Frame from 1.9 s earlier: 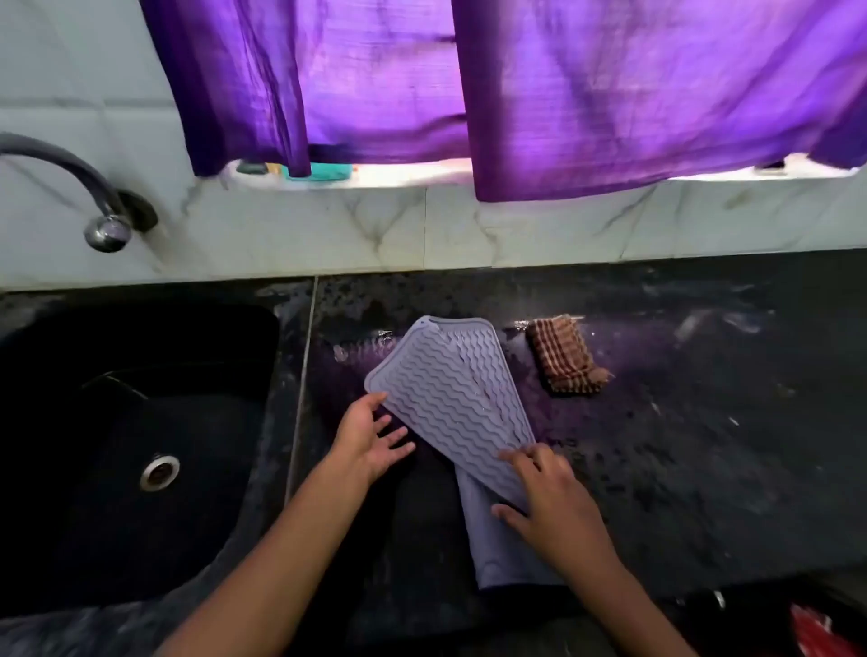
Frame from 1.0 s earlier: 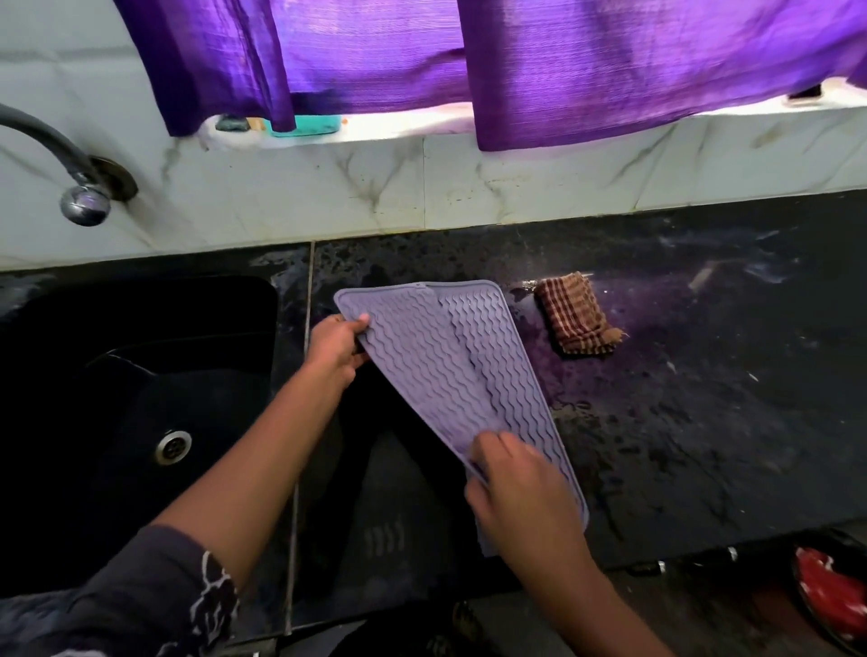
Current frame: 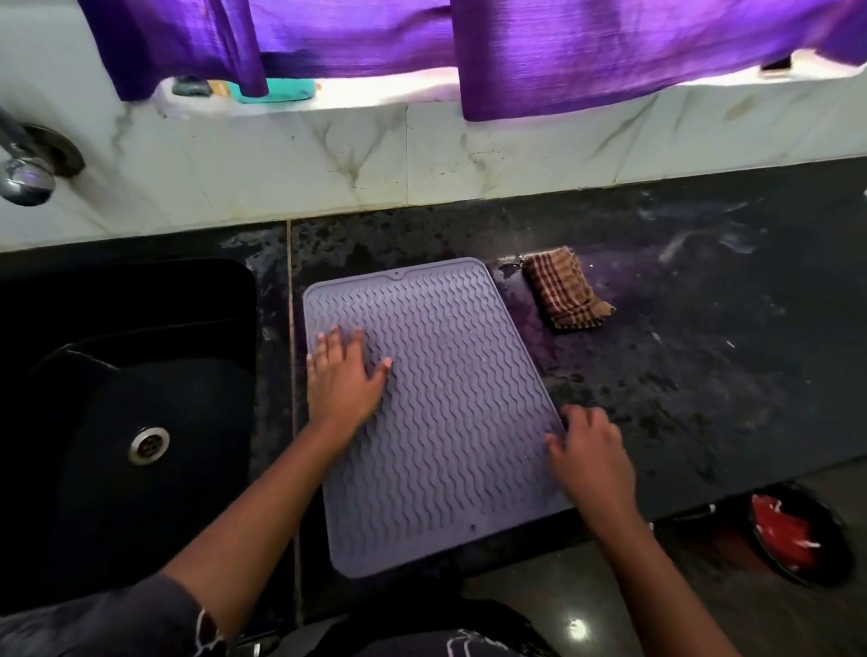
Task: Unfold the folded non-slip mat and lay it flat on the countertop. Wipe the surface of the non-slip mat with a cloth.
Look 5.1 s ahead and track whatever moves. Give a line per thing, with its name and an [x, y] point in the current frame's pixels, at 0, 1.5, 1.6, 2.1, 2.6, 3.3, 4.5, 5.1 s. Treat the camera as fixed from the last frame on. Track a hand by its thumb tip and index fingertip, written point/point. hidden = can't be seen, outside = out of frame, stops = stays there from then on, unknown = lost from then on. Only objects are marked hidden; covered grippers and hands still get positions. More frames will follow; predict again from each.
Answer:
brown checkered cloth: [565, 289] [562, 275] [561, 271] [472, 277] [478, 296] [479, 273] [492, 290] [486, 318]
left hand: [385, 355]/[354, 325] [424, 307]/[399, 279] stops
right hand: [549, 433]/[567, 412] [552, 287]/[552, 268] [557, 272]/[554, 272] [437, 292]/[458, 257] [445, 301]/[466, 272] [460, 277]/[471, 249] [477, 281]/[479, 268] [465, 319]/[472, 291]

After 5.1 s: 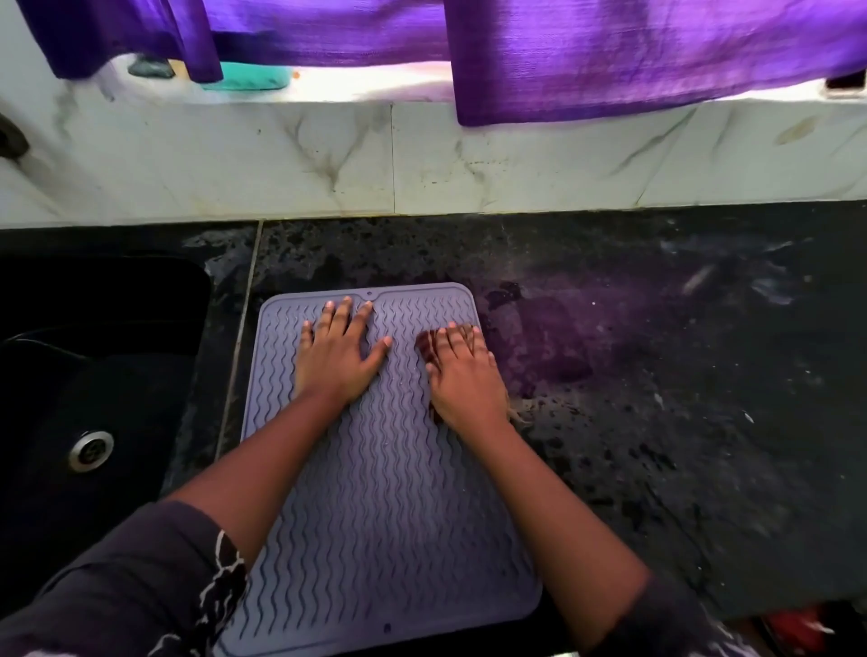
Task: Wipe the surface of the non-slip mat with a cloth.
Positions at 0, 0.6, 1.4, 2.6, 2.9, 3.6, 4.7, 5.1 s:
brown checkered cloth: [455, 360] [459, 349] [464, 337] [460, 400] [472, 458] [482, 487] [470, 474] [484, 517]
left hand: [385, 336]/[363, 298] [386, 336]/[364, 298] [386, 336]/[363, 297] [382, 421]/[362, 370] stops
right hand: [431, 359]/[446, 324] [448, 335]/[458, 307] [446, 337]/[461, 305] [422, 412]/[452, 367] [454, 481]/[461, 429] [470, 512]/[476, 457] [443, 500]/[459, 445] [476, 532]/[485, 472]

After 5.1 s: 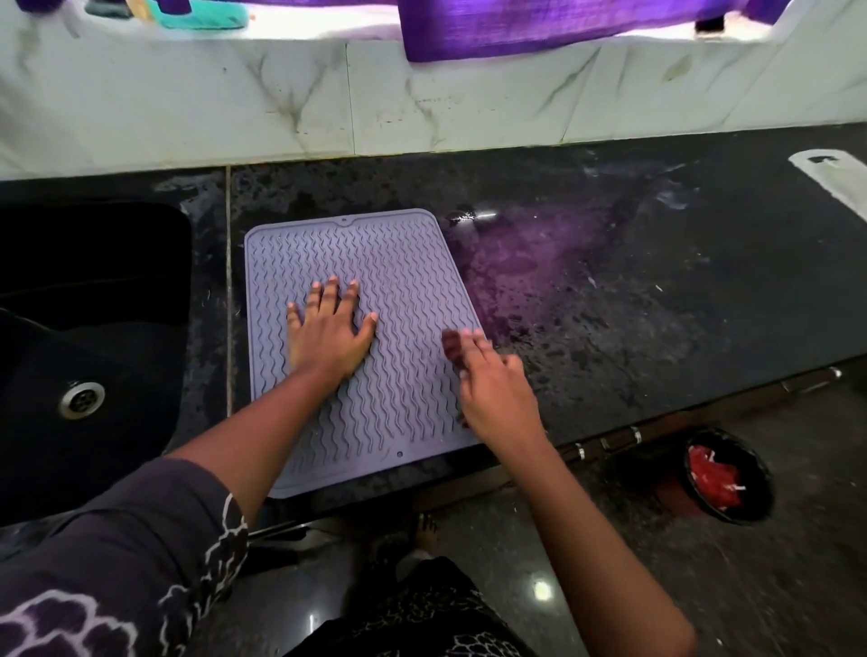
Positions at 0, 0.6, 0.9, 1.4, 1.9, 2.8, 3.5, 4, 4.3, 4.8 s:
brown checkered cloth: [467, 362] [481, 408] [470, 369] [474, 407] [481, 435] [450, 324] [378, 236] [383, 251] [389, 274] [397, 237]
left hand: [373, 311]/[350, 276] [372, 311]/[350, 278] [372, 311]/[350, 277] [373, 312]/[351, 278] [373, 312]/[351, 278] [348, 282]/[338, 264] [333, 254]/[309, 228] stops
right hand: [463, 371]/[463, 331] [479, 409]/[466, 374] [453, 389]/[446, 347] [463, 443]/[450, 402] [478, 483]/[465, 458] [447, 305]/[438, 300] [363, 248]/[370, 215] [365, 263]/[373, 231] [373, 287]/[381, 252] [377, 241]/[390, 214]

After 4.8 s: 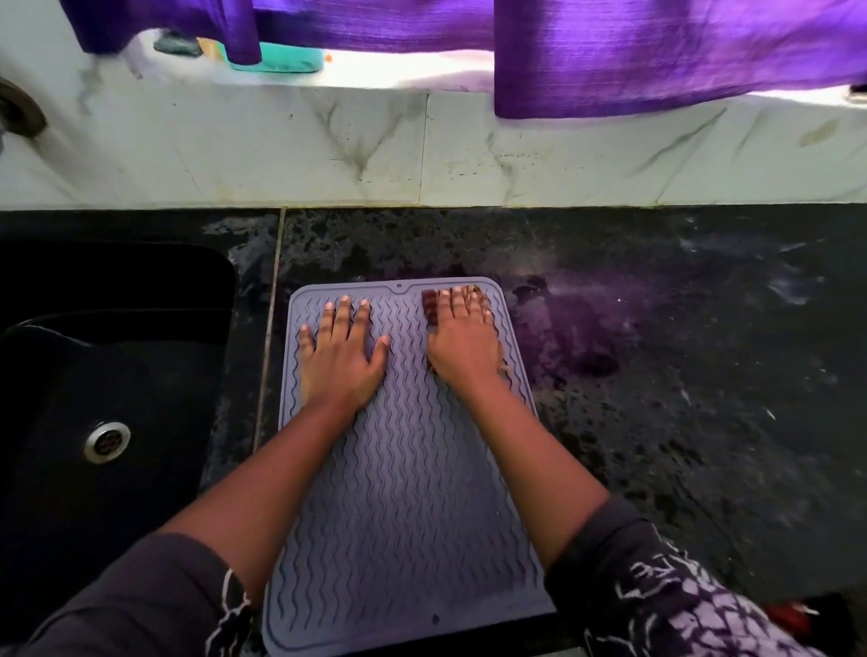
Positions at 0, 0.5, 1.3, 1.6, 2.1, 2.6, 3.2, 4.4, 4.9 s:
brown checkered cloth: [457, 317] [463, 354] [458, 423] [450, 418] [448, 409] [454, 461] [465, 502] [475, 546] [470, 535]
left hand: [382, 334]/[360, 298] [382, 334]/[359, 298] [383, 336]/[360, 299] [383, 337]/[361, 301] [384, 410]/[366, 363] stops
right hand: [435, 321]/[452, 287] [448, 358]/[458, 327] [446, 443]/[456, 393] [434, 424]/[444, 393] [427, 421]/[442, 380] [438, 476]/[449, 431] [459, 515]/[464, 464] [474, 576]/[471, 527] [450, 573]/[457, 508]

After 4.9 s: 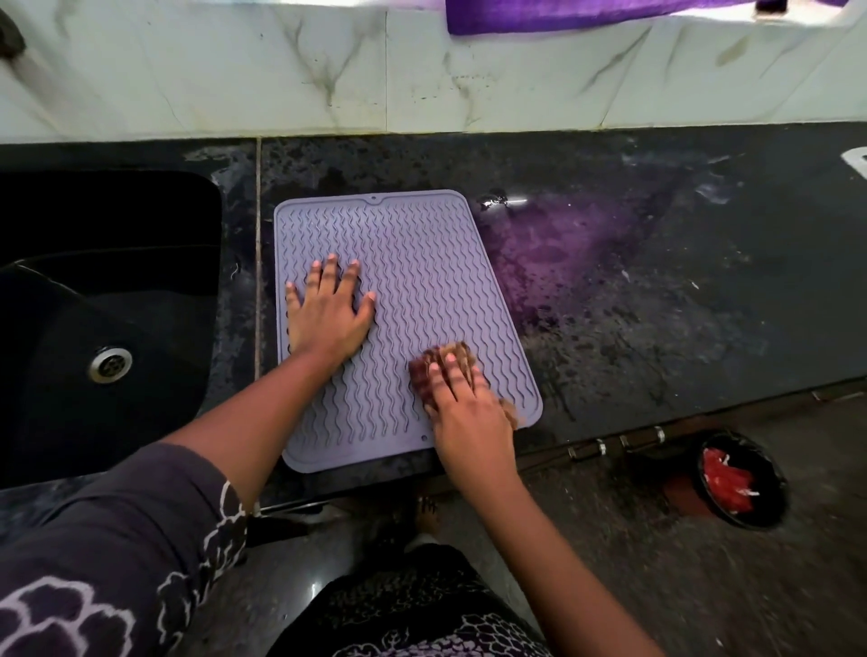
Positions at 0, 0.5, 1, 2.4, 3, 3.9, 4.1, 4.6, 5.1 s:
brown checkered cloth: [448, 373] [442, 351] [461, 444] [476, 387] [367, 210] [363, 234] [366, 257] [362, 247] [360, 230]
left hand: [370, 291]/[350, 257] [362, 322]/[341, 284] [360, 323]/[342, 286] [355, 314]/[338, 283] [312, 235]/[297, 206] stops
right hand: [434, 401]/[436, 355] [424, 367]/[421, 328] [473, 469]/[448, 415] [459, 365]/[442, 343] [339, 214]/[362, 189] [353, 242]/[357, 212] [368, 251]/[364, 234] [359, 257]/[357, 227] [336, 240]/[353, 210]

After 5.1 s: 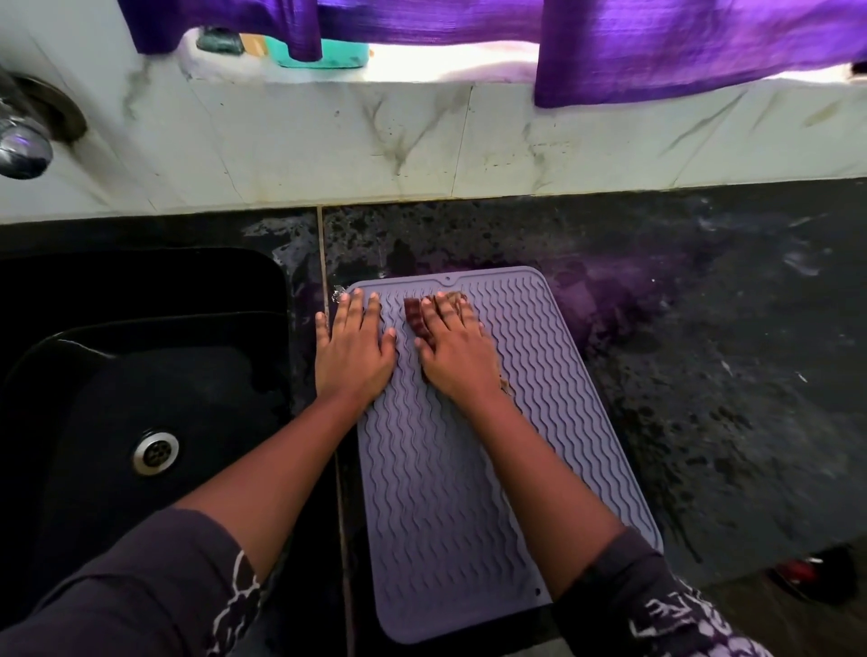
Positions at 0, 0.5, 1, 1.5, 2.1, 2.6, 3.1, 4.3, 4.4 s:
brown checkered cloth: [440, 322] [452, 328] [455, 392] [451, 375] [457, 397] [465, 409] [483, 475] [488, 581] [499, 613]
left hand: [389, 326]/[370, 289] [389, 327]/[370, 291] [388, 327]/[370, 290] [388, 327]/[370, 290] [388, 328]/[371, 291] [401, 405]/[381, 358] [404, 437]/[386, 386] stops
right hand: [417, 336]/[431, 298] [429, 336]/[443, 306] [439, 412]/[447, 368] [438, 396]/[439, 352] [446, 422]/[450, 371] [436, 430]/[449, 379] [489, 481]/[470, 435] [474, 624]/[466, 556] [487, 636]/[470, 571]

